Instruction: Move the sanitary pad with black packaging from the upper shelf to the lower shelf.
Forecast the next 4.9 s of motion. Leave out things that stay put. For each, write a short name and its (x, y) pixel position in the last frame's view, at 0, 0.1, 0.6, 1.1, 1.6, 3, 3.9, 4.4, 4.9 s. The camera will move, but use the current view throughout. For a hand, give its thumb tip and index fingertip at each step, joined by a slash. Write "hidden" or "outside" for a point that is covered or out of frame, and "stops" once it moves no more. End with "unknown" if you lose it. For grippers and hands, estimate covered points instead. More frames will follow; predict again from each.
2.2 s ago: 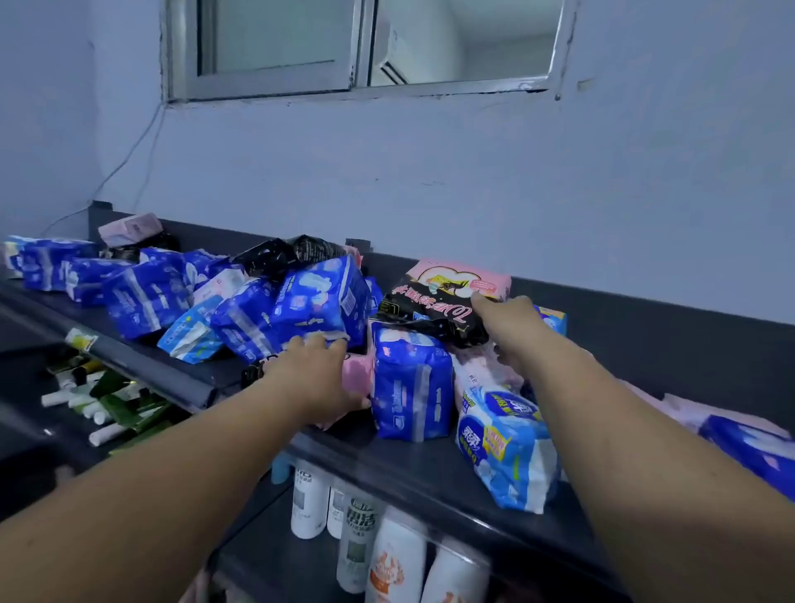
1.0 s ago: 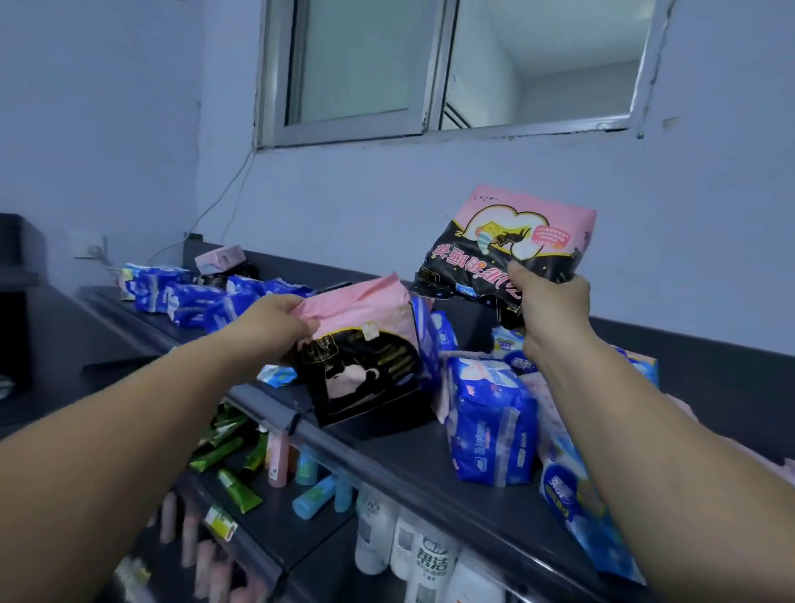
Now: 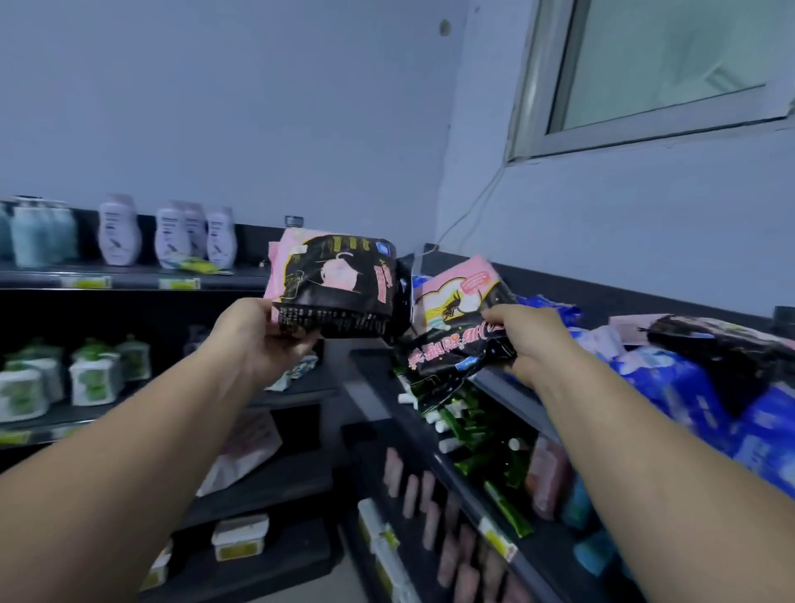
black and pink sanitary pad pack: (335, 283) (321, 290) (313, 333) (326, 378) (312, 437) (321, 555) (321, 439) hidden hidden
black and pink sanitary pad pack: (457, 329) (419, 333) (366, 339) (361, 376) (336, 429) (338, 546) (332, 434) hidden hidden
left hand: (289, 323)/(303, 303) (272, 324)/(286, 311) (291, 343)/(286, 352) (336, 379)/(309, 396) (319, 427)/(315, 438) (325, 547)/(328, 547) (324, 397)/(314, 376) (339, 322)/(329, 298) (383, 287)/(375, 262)
right hand: (470, 311)/(488, 309) (444, 323)/(452, 317) (385, 334)/(385, 328) (362, 374)/(363, 372) (332, 423)/(335, 422) (349, 535)/(345, 525) (339, 391)/(344, 382) (351, 322)/(357, 308) (390, 286)/(399, 273)

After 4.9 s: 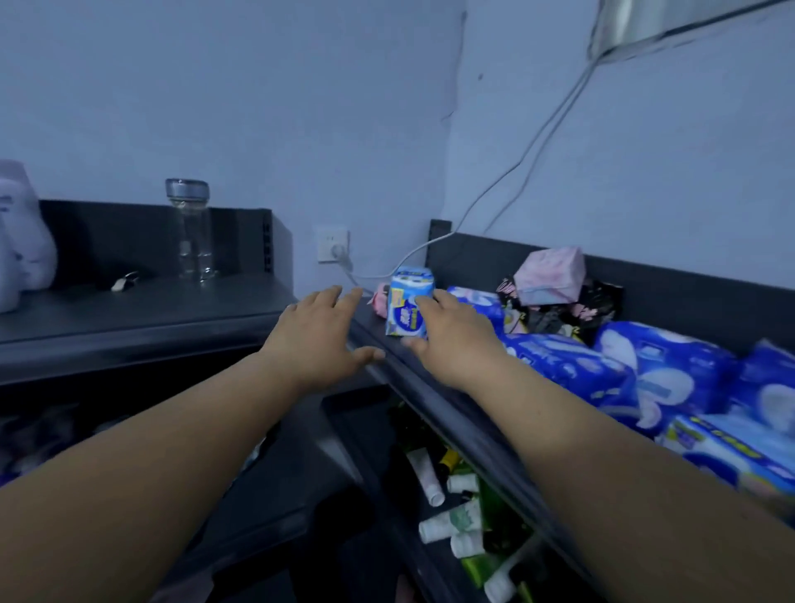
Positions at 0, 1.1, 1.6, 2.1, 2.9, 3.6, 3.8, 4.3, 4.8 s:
black and pink sanitary pad pack: (534, 317) (552, 316) (548, 317) (549, 311) (576, 230) (440, 183) (325, 233) (162, 436) (137, 569)
black and pink sanitary pad pack: (586, 311) (588, 313) (578, 307) (573, 315) (617, 221) (501, 184) (389, 231) (227, 440) (221, 560)
left hand: (386, 348)/(359, 280) (548, 316)/(515, 311) (563, 305)/(535, 301) (525, 311)/(524, 308) (548, 222)/(550, 227) (416, 105)/(396, 156) (351, 162)/(327, 197) (225, 361)/(195, 370) (193, 506)/(178, 504)
right hand: (401, 337)/(417, 299) (592, 291)/(609, 291) (595, 290)/(597, 269) (579, 305)/(588, 303) (653, 185)/(652, 189) (514, 101)/(501, 118) (361, 118)/(352, 181) (214, 428)/(226, 386) (232, 535)/(222, 512)

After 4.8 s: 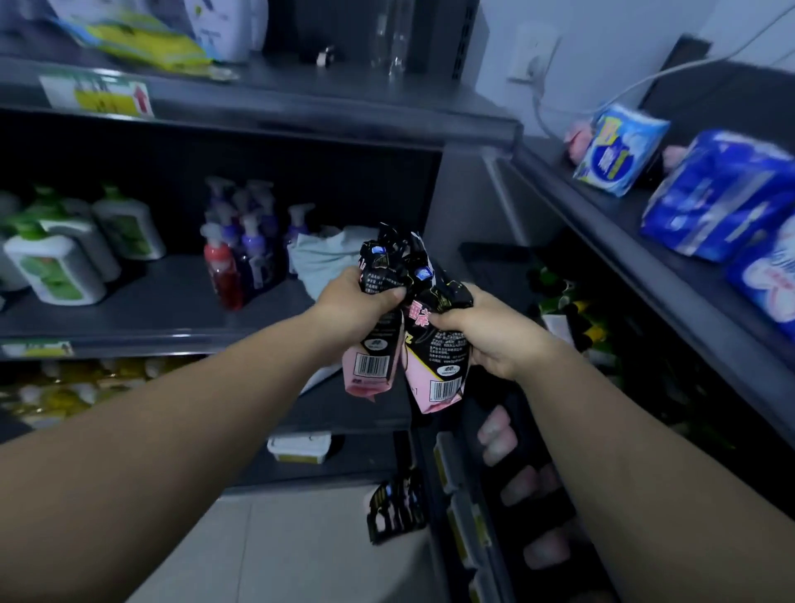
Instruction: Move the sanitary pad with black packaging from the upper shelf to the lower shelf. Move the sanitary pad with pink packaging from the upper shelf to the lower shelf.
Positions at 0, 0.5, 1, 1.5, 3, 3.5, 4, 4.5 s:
black and pink sanitary pad pack: (376, 317) (353, 455) (341, 521) (337, 518) (339, 542) hidden hidden hidden
black and pink sanitary pad pack: (435, 336) (398, 460) (369, 528) (362, 516) (369, 538) hidden hidden hidden
left hand: (405, 287)/(388, 282) (363, 438)/(360, 441) (342, 522)/(346, 512) (336, 549)/(332, 518) (386, 340)/(371, 270) (568, 241)/(550, 127) (657, 141)/(633, 40) (569, 65)/outside
right hand: (428, 322)/(424, 301) (399, 439)/(397, 437) (377, 519)/(372, 512) (367, 525)/(380, 510) (425, 345)/(441, 304) (573, 245)/(607, 182) (637, 182)/(667, 134) (541, 140)/(565, 110)

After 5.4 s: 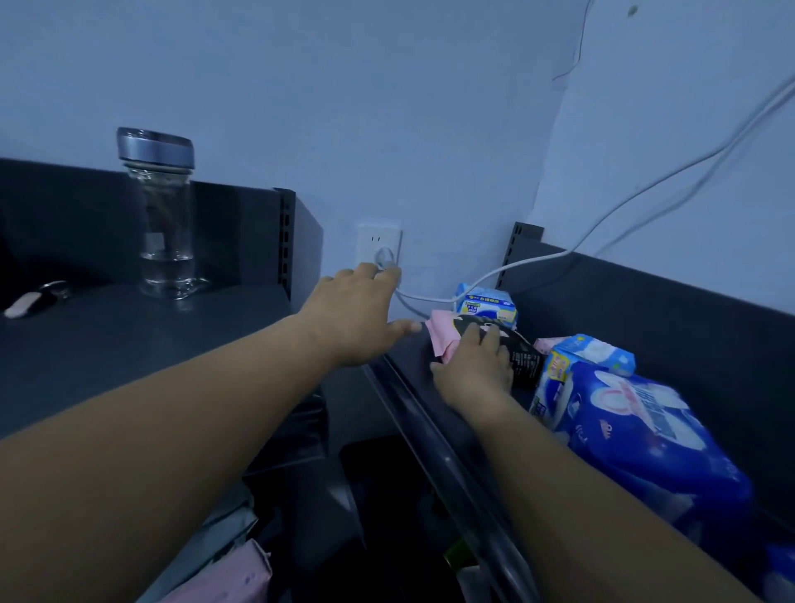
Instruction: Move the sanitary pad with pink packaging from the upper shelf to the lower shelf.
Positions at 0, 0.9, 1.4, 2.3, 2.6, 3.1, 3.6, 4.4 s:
pink and black sanitary pad pack: (478, 342) (503, 340) (503, 284) hidden hidden hidden hidden hidden
left hand: (420, 322)/(394, 262) (523, 294)/(471, 315) (542, 290)/(484, 280) unknown
right hand: (435, 361)/(478, 322) (531, 342)/(547, 351) (592, 377)/(553, 339) unknown

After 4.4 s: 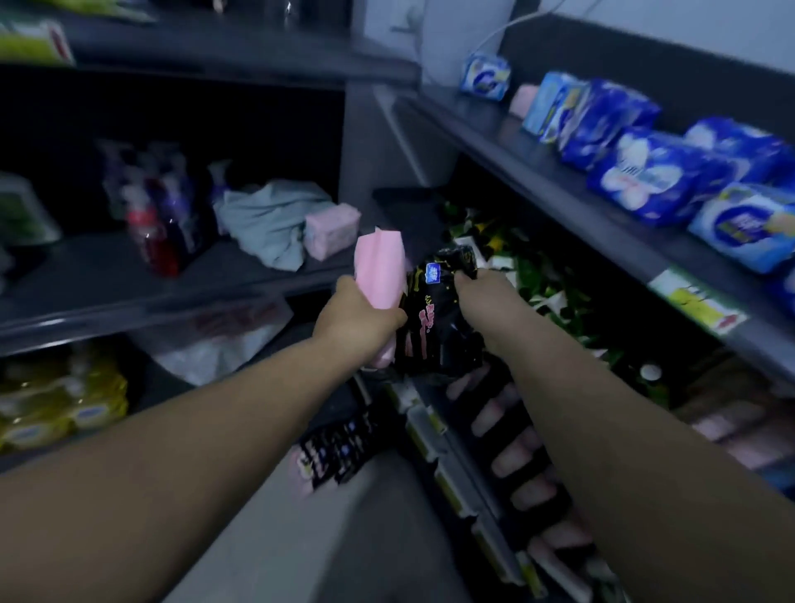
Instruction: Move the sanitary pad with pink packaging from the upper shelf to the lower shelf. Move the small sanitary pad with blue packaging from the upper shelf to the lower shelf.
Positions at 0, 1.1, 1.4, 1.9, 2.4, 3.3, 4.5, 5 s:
pink and black sanitary pad pack: (380, 292) (269, 486) (272, 477) stops
black and pink sanitary pad pack: (440, 311) (302, 481) (300, 464) stops
small light blue sanitary pad pack: (553, 106) (553, 106) (553, 106) (553, 106) (553, 106) (553, 106) (548, 111) (547, 127)
left hand: (403, 309)/(365, 289) (285, 486)/(264, 489) (287, 485)/(264, 483) (294, 453)/(271, 429) (322, 357)/(306, 314) (563, 137)/(541, 69) (517, 63)/(518, 45) (495, 85)/(500, 50)
right hand: (458, 271)/(456, 285) (299, 461)/(302, 466) (307, 449)/(311, 440) (317, 443)/(322, 422) (354, 347)/(361, 319) (552, 154)/(567, 109) (545, 68)/(567, 47) (539, 92)/(555, 79)

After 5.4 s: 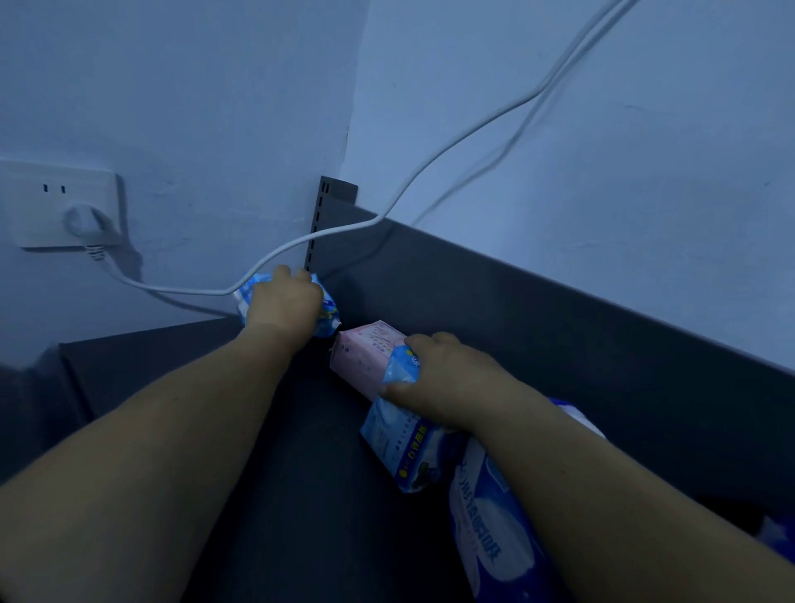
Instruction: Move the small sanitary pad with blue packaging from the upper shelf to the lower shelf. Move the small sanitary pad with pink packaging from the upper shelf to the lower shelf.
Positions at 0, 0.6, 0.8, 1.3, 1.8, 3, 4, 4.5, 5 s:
small light blue sanitary pad pack: (288, 305) (320, 303) (318, 324) hidden hidden outside outside stops
small light blue sanitary pad pack: (407, 420) (474, 354) (566, 334) hidden hidden outside outside outside hidden
left hand: (295, 307)/(300, 291) (269, 246)/(259, 259) (213, 234)/(211, 274) unknown
right hand: (378, 383)/(404, 341) (470, 319)/(516, 288) (587, 271)/(656, 265) unknown

